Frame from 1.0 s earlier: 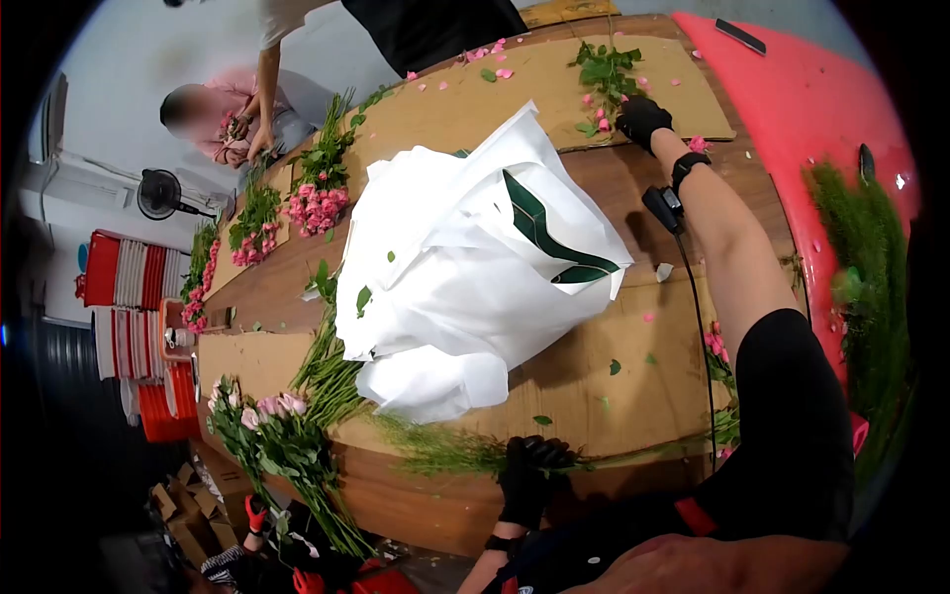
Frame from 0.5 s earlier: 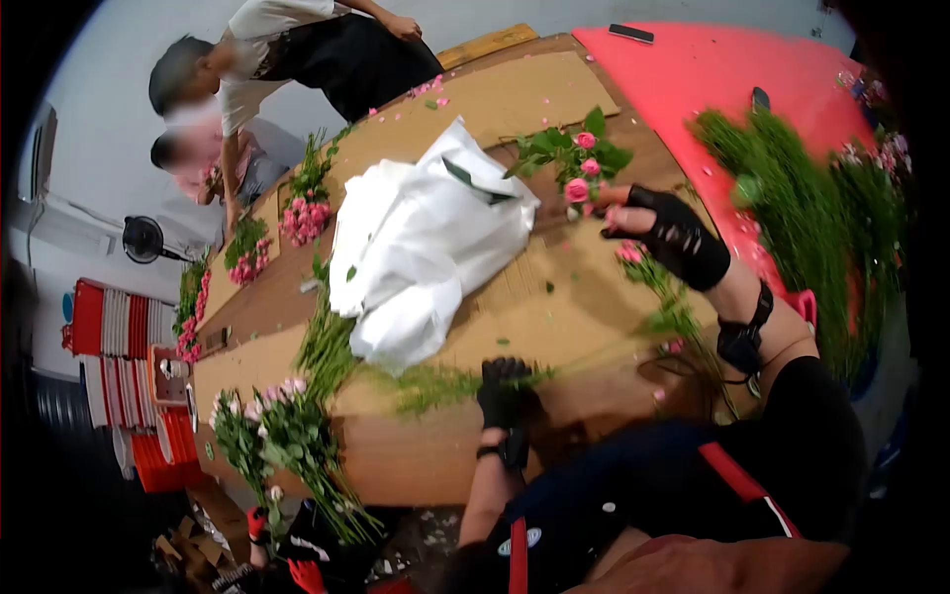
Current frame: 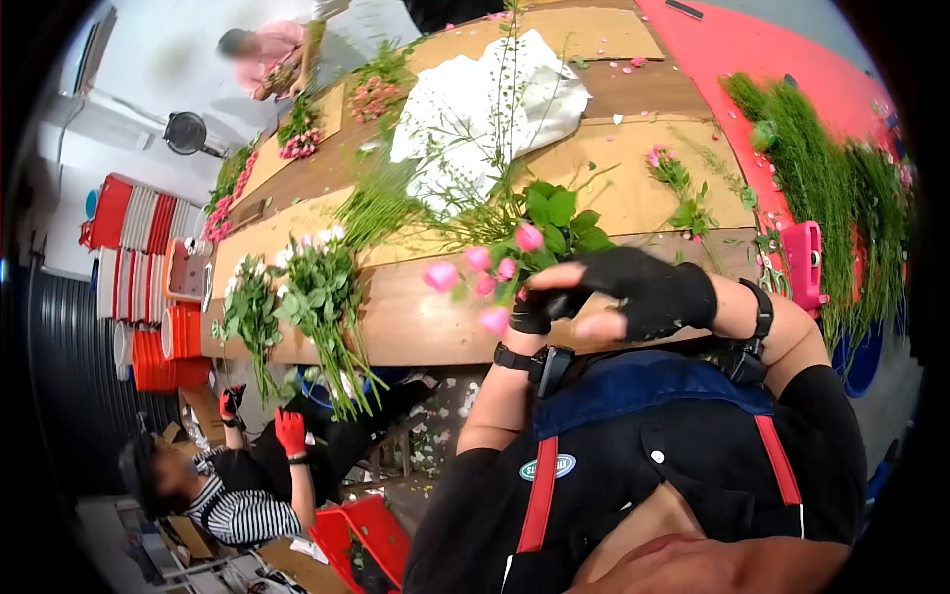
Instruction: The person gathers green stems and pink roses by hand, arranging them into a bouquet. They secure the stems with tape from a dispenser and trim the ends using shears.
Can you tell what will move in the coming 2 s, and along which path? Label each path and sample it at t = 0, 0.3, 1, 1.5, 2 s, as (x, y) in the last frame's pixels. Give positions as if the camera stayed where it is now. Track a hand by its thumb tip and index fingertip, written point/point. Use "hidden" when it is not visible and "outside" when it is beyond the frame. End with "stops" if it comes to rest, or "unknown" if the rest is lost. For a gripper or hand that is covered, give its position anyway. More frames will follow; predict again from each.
bunch of feathery green stems: (487, 211) (355, 254) (517, 263) (525, 296) (663, 237)
leafy pink spray rose stem: (540, 241) (425, 296) (661, 218) (748, 251) (662, 280)
left hand: (546, 263)/(565, 243) (457, 288)/(481, 265) (553, 284)/(561, 278) (555, 300)/(562, 294) (691, 329)/(692, 308)
right hand: (588, 319)/(551, 278) (552, 275)/(549, 259) (677, 339)/(673, 336) (740, 344)/(734, 339) (701, 370)/(696, 363)

